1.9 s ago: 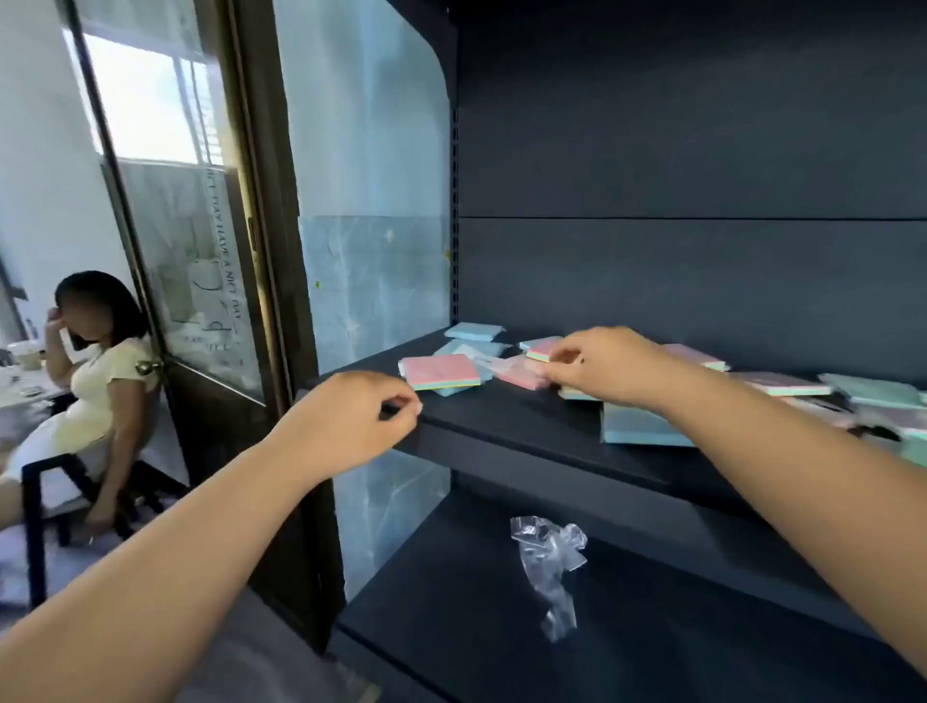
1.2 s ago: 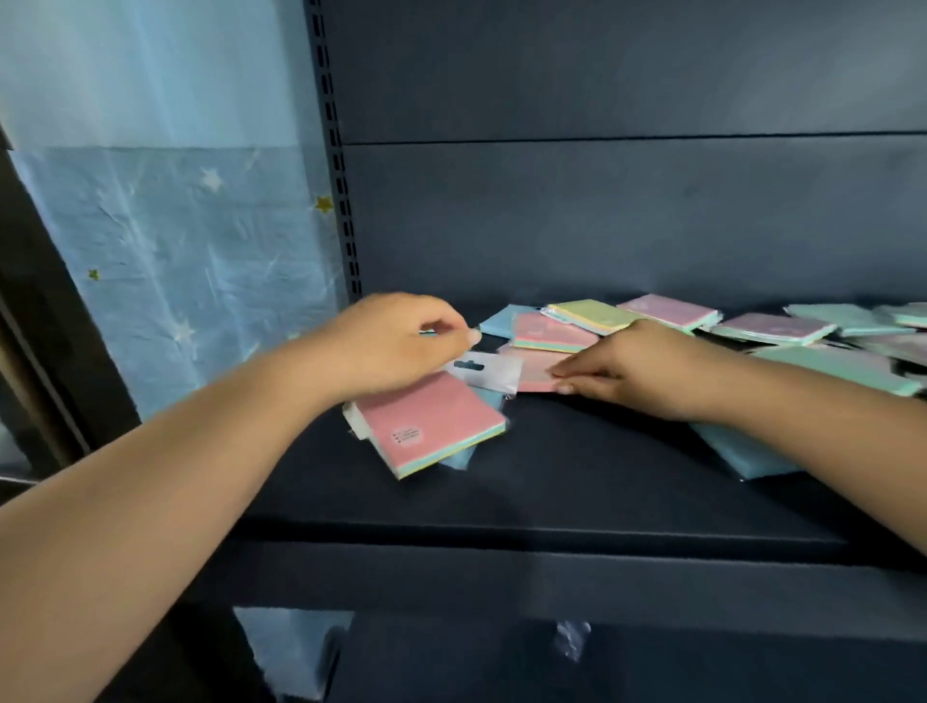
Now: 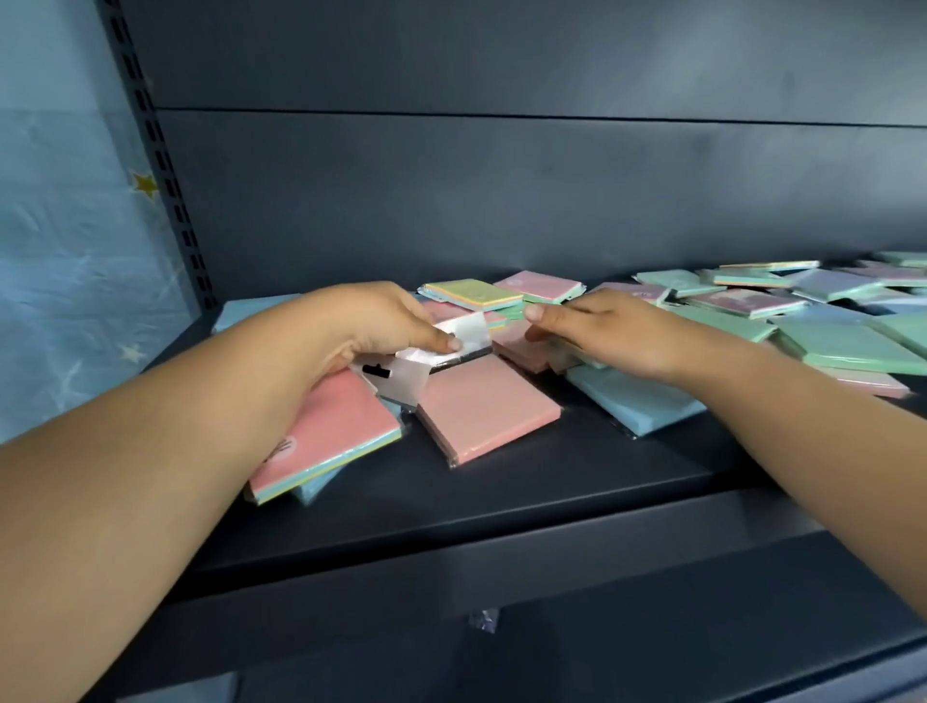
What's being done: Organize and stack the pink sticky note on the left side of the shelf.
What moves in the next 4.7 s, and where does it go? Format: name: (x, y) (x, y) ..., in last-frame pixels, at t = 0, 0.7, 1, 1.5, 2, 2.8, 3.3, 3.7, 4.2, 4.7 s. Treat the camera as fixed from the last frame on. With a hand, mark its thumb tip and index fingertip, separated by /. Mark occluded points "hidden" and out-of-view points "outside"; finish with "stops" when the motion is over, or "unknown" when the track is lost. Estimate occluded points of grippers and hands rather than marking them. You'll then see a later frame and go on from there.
pink sticky note pack: (482, 401) (445, 263) (433, 270) (419, 247) (416, 253) (247, 202) outside (45, 329) (210, 309) (288, 309)
pink sticky note pack: (524, 349) (524, 349) (524, 349) (524, 349) (517, 370) (525, 234) (227, 234) (300, 256) (360, 274) (374, 258)
left hand: (463, 344)/(439, 352) (431, 264)/(437, 258) (420, 275)/(429, 256) (409, 256)/(413, 239) (402, 256)/(408, 241) (225, 208)/(222, 193) outside (4, 319)/(32, 313) (168, 291)/(179, 293) (258, 296)/(231, 298)
right hand: (517, 303)/(514, 336) (520, 233)/(520, 284) (515, 340)/(559, 332) (527, 346)/(551, 338) (512, 366)/(512, 337) (519, 218)/(540, 222) (267, 229)/(248, 219) unknown

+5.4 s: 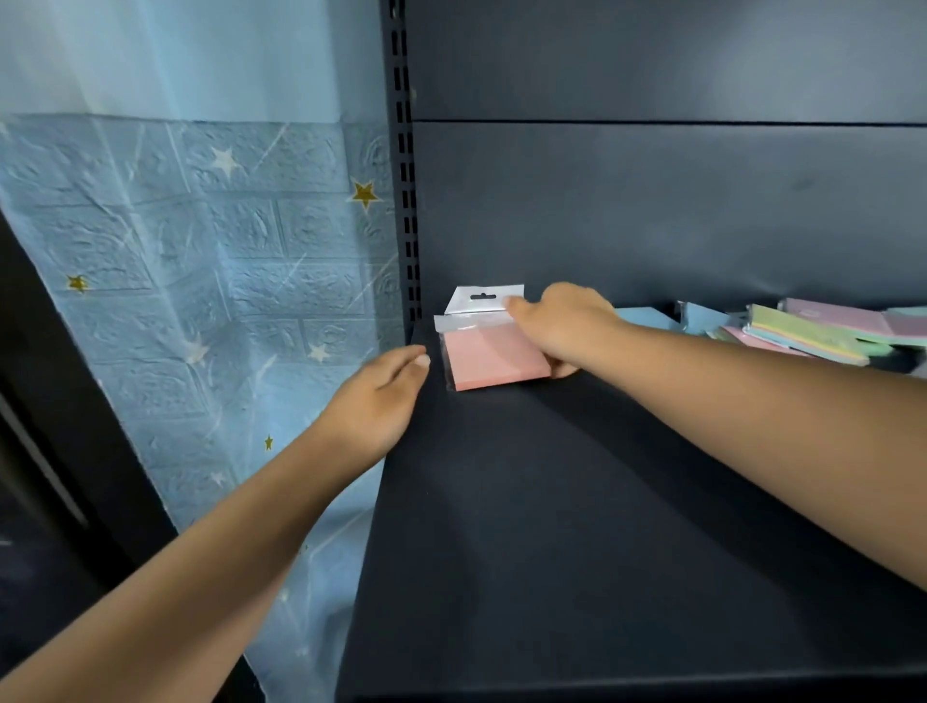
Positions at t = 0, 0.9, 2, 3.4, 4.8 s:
pink sticky note pack: hidden outside outside outside (881, 332)
left hand: (425, 346)/(435, 337) outside outside outside outside
right hand: (512, 293)/(538, 328) outside outside outside outside

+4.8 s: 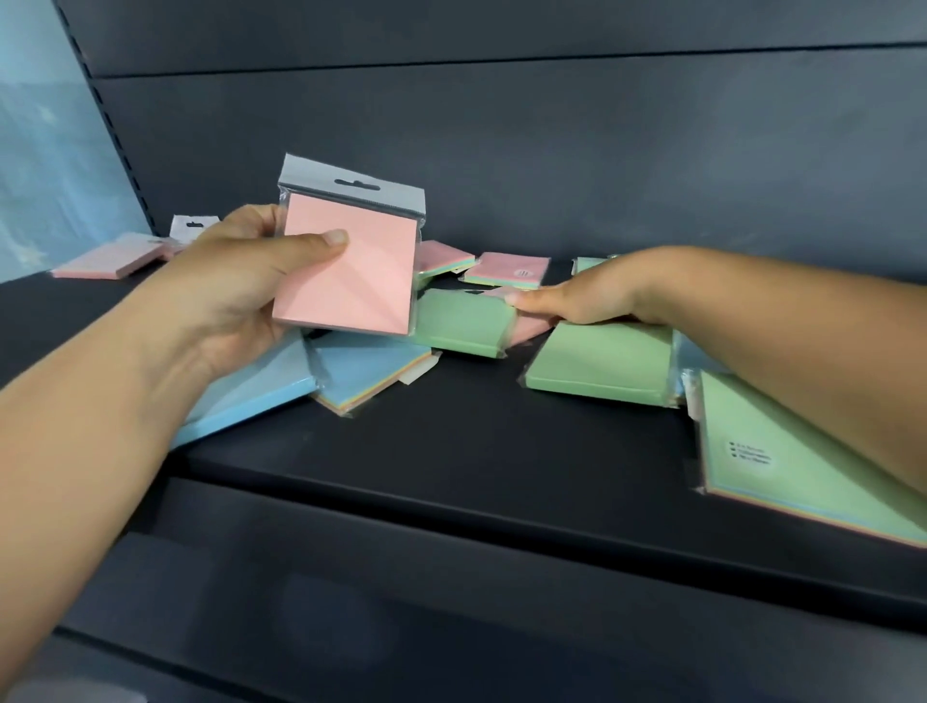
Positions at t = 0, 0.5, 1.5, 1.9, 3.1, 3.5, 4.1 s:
pink sticky note pack: (348, 258) (359, 263) (389, 244) (409, 246) (109, 271) (124, 242) (175, 276)
pink sticky note pack: (527, 319) (532, 338) (551, 258) (512, 175) outside outside outside
green sticky note pack: (462, 322) (477, 327) (424, 322) stops
left hand: (343, 236)/(351, 221) (352, 237)/(360, 216) (379, 213)/(384, 194) (383, 213)/(388, 202) outside (0, 216)/outside (90, 246)/(93, 256)
right hand: (499, 305)/(524, 339) (532, 336)/(528, 350) (540, 304)/(562, 254) (565, 177)/(552, 185) (55, 263)/(73, 288) (56, 223)/(45, 215) (82, 270)/(64, 259)

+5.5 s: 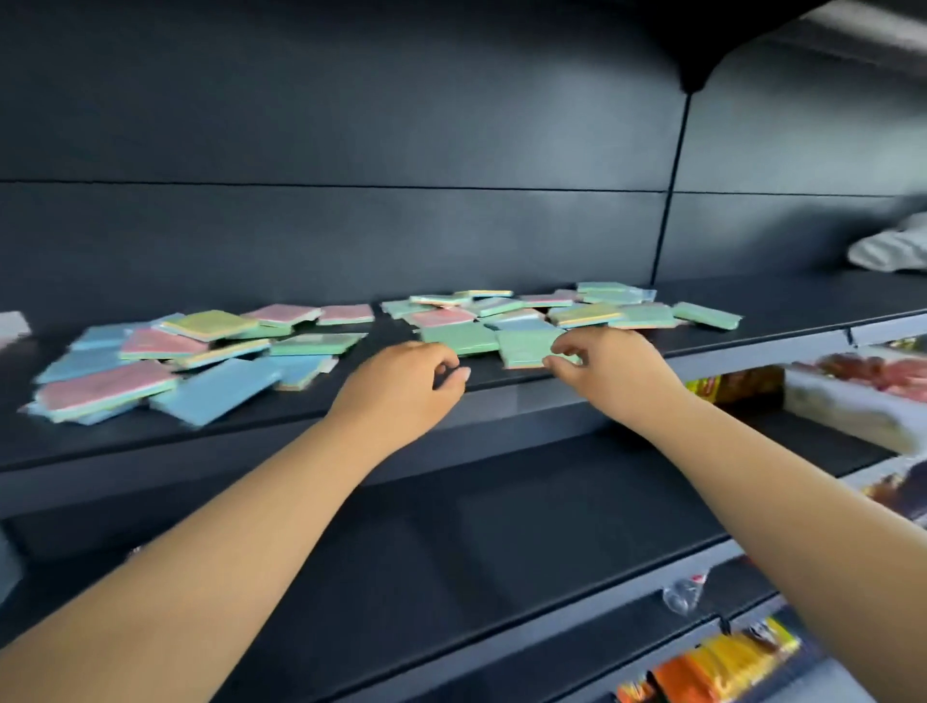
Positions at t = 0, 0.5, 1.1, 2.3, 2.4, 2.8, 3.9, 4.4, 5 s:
pink sticky note pack: hidden (608, 339) (631, 316) (583, 268) (578, 263) (556, 269) (545, 271) (547, 275) (554, 281)
left hand: (464, 360)/(456, 363) (588, 327)/(575, 314) (605, 286)/(588, 329) (574, 261)/(588, 253) (567, 256)/(582, 250) (551, 260)/(551, 253) (535, 262)/(543, 256) (538, 266)/(545, 263) (542, 273)/(555, 269)
right hand: (544, 347)/(545, 338) (633, 340)/(637, 333) (633, 312)/(686, 318) (631, 249)/(626, 268) (619, 257)/(612, 270) (602, 280)/(596, 296) (569, 281)/(571, 264) (574, 302)/(558, 278) (578, 309)/(551, 287)

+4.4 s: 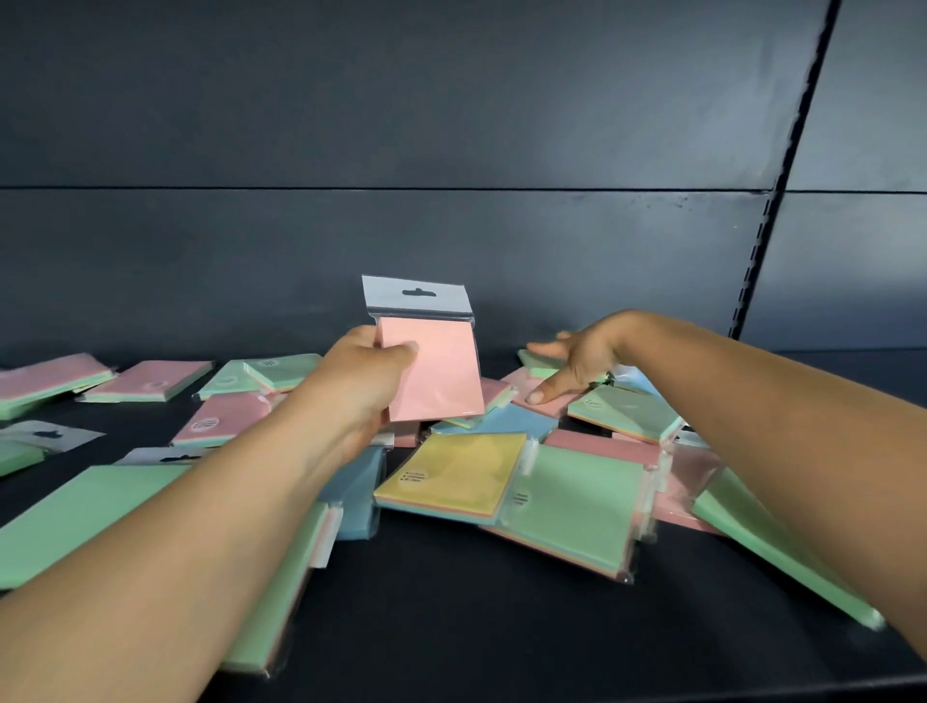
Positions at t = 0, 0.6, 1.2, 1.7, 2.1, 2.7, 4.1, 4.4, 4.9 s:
pink sticky note pack: (429, 362) (435, 376) (415, 371) (407, 340) (217, 375) outside outside outside hidden
pink sticky note pack: (539, 390) (538, 389) (541, 358) (526, 341) (358, 364) outside outside outside outside
left hand: (411, 343)/(427, 337) (417, 357)/(436, 353) (402, 359)/(423, 354) (405, 315)/(421, 318) (289, 373)/(264, 320) unknown
right hand: (525, 397)/(528, 341) (538, 407)/(518, 354) (537, 362)/(546, 339) (527, 311)/(495, 274) (301, 317)/(307, 226) outside outside outside outside

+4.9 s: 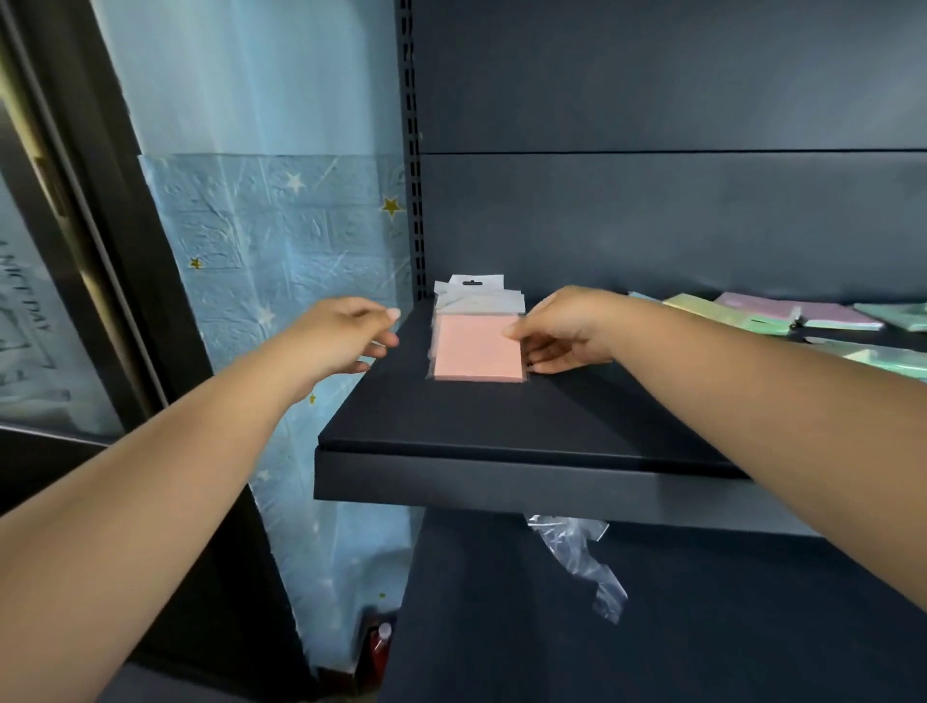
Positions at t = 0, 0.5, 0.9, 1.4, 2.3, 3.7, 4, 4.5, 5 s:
pink sticky note pack: (478, 344) (459, 346) (459, 346) hidden hidden hidden hidden hidden hidden
left hand: (397, 306)/(402, 317) (651, 328)/(651, 313) outside outside outside outside outside outside outside
right hand: (505, 339)/(516, 337) (720, 335)/(721, 316) outside outside outside outside outside outside outside

